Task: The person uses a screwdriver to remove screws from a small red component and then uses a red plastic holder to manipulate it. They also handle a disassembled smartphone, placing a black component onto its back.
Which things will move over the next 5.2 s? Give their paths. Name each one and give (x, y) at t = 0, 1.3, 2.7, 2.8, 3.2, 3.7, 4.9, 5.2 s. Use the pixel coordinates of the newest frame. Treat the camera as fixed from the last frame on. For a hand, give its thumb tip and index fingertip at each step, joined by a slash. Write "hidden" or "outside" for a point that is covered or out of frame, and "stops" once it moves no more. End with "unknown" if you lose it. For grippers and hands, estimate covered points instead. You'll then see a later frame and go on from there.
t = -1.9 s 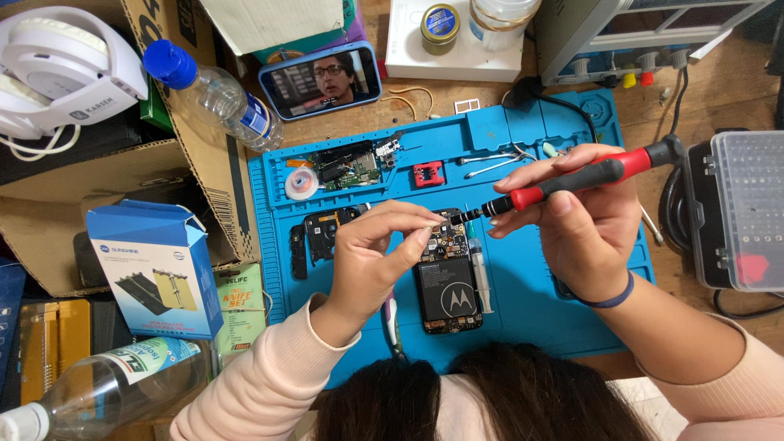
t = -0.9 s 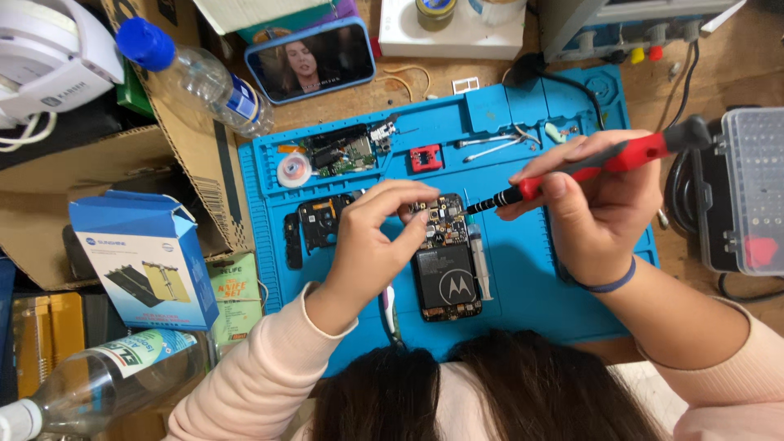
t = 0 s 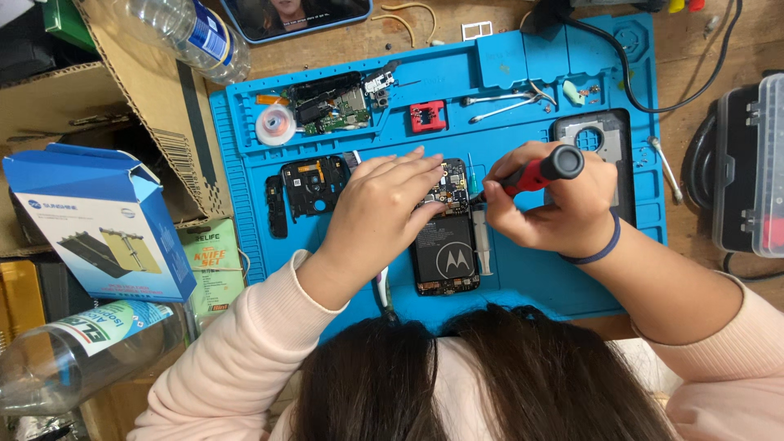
red and black screwdriver: (534, 174) hidden hidden hidden (489, 244) (489, 253) hidden hidden
left hand: (439, 207)/(445, 172) (542, 257)/(570, 241) (510, 230)/(542, 225) (494, 213)/(530, 219) (496, 208)/(525, 214) (503, 229)/(534, 228) (520, 249)/(553, 251) (524, 263)/(552, 266)
right hand: (490, 181)/(498, 171) (492, 213)/(547, 199) (506, 245)/(477, 181) (504, 211)/(470, 173) (558, 163)/(530, 171) (495, 244)/(485, 150) (485, 219)/(510, 204) (520, 212)/(477, 197)

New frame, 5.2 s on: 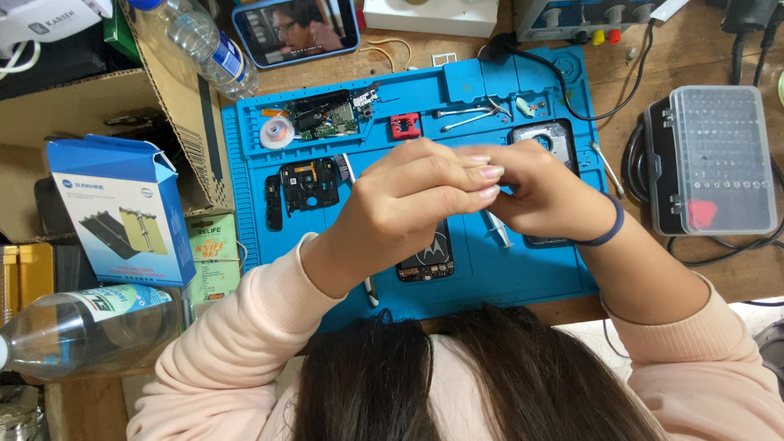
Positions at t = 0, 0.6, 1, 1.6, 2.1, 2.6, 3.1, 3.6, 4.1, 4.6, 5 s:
red and black screwdriver: hidden hidden (595, 106) (476, 151) (398, 101) (393, 93) (413, 119) (407, 115) (439, 77) (491, 166) (490, 181)
small red magnetizer block: (404, 125) (404, 125) (404, 125) (404, 125) (404, 125) (404, 125) (404, 125) (395, 131) (413, 109) (441, 189) (440, 203)
clear syringe with teal tip: (496, 224) (496, 224) (496, 224) (492, 214) (460, 163) (433, 120) (411, 83) stops
left hand: (468, 194)/(491, 198) (474, 193)/(499, 193) (405, 143)/(441, 144) (474, 238)/(457, 238) (429, 284)/(426, 293) (423, 265)/(420, 276) (431, 269)/(425, 278) (441, 279)/(428, 278) (431, 272)/(425, 279) (412, 202)/(414, 178) (416, 203)/(425, 199)
right hand: (478, 185)/(441, 170) (458, 174)/(493, 176) (552, 129)/(555, 119) (480, 182)/(484, 152) (410, 103)/(400, 88) (393, 112)/(402, 88) (418, 135)/(405, 106) (412, 141)/(396, 102) (424, 128)/(429, 73) (450, 205)/(481, 156) (442, 216)/(475, 168)

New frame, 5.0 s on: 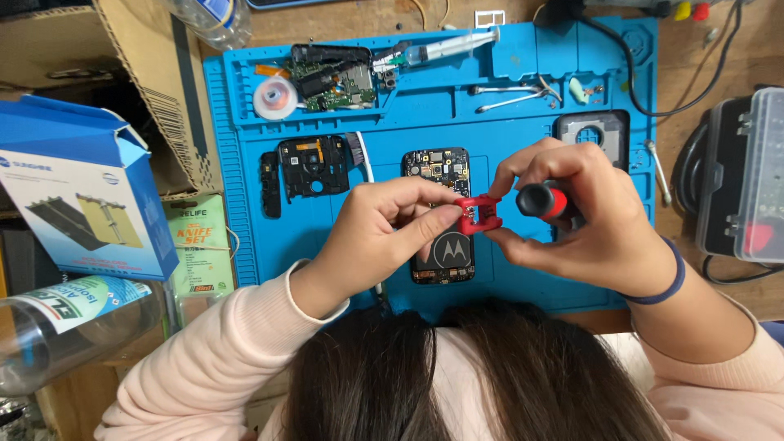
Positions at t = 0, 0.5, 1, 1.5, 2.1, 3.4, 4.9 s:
red and black screwdriver: (554, 203) (550, 209) (566, 227) (574, 244) (580, 240) (569, 210) (551, 259)
left hand: (453, 216)/(462, 209) (461, 234)/(465, 212) (458, 232)/(469, 207) (461, 230)/(473, 202) (460, 235)/(473, 209) (448, 228)/(462, 217) (451, 232)/(472, 210)
right hand: (484, 234)/(539, 188) (491, 233)/(530, 184) (496, 238)/(525, 190) (501, 239)/(544, 213) (496, 252)/(557, 197) (501, 240)/(537, 185) (488, 253)/(535, 212)

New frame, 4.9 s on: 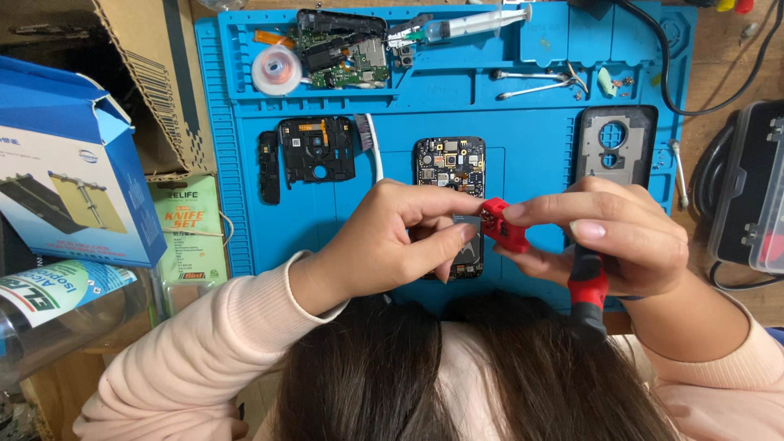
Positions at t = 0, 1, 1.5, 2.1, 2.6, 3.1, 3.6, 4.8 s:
red and black screwdriver: (587, 272) (595, 264) (574, 280) (562, 290) (586, 278) (615, 298) (610, 299) (638, 263)
small red magnetizer block: (503, 225) (503, 225) (497, 219) (491, 223) (502, 221) (518, 235) stops
left hand: (473, 233)/(496, 210) (473, 231)/(491, 215) (478, 237)/(488, 216) (473, 230)/(479, 219) (468, 233)/(474, 215) (470, 266)/(486, 242) (471, 261)/(484, 243) (457, 235)/(483, 208)
right hand: (510, 257)/(579, 222) (511, 255)/(580, 206) (502, 246)/(566, 234) (497, 248)/(548, 246) (500, 260)/(585, 227) (518, 270)/(622, 268) (513, 275)/(609, 267) (540, 241)/(628, 229)

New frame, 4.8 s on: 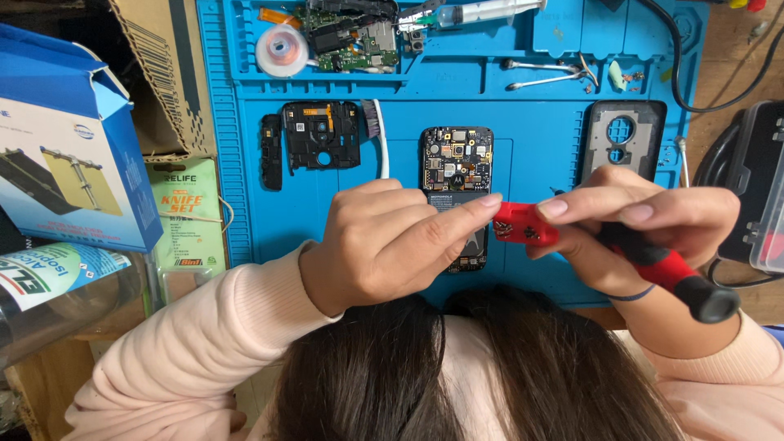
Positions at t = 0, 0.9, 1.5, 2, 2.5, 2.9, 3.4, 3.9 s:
red and black screwdriver: (649, 257) (617, 172) (637, 184) (635, 188) (633, 187) (633, 188) (630, 187) (599, 167)
small red magnetizer block: (523, 224) (518, 200) (517, 205) (508, 205) (507, 204) (507, 204) (504, 204) (496, 211)
left hand: (467, 225)/(495, 198) (480, 219)/(490, 198) (496, 239)/(491, 214) (487, 227)/(483, 208) (486, 228)/(482, 206) (482, 226)/(481, 207) (462, 213)/(479, 211) (473, 227)/(455, 235)
right hand: (549, 233)/(641, 223) (546, 202)/(577, 166) (550, 210)/(597, 178) (538, 214)/(595, 178) (534, 216)/(596, 178) (534, 211)/(597, 179) (530, 214)/(594, 177) (525, 221)/(559, 171)

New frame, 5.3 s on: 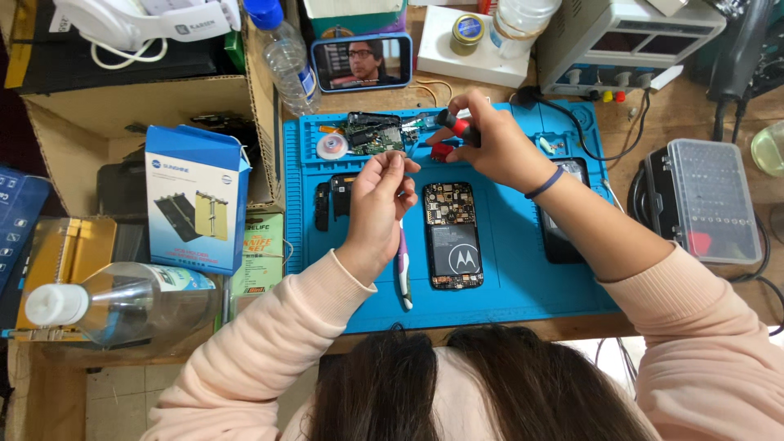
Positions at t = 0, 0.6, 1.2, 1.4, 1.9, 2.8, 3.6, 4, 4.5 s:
red and black screwdriver: (462, 127) (490, 121) (580, 191) (575, 200) (568, 195) (567, 196) (558, 188) (572, 192) (571, 192)
left hand: (398, 157)/(402, 157) (409, 162)/(417, 163) (445, 187)/(450, 187) (445, 188)/(451, 190) stops
right hand: (441, 161)/(444, 117) (456, 149)/(463, 102) (609, 212)/(602, 181) (597, 223)/(593, 194) (588, 217)/(585, 189) (586, 218)/(585, 190) (556, 203)/(570, 178) (573, 206)/(585, 184) (573, 206)/(586, 180)

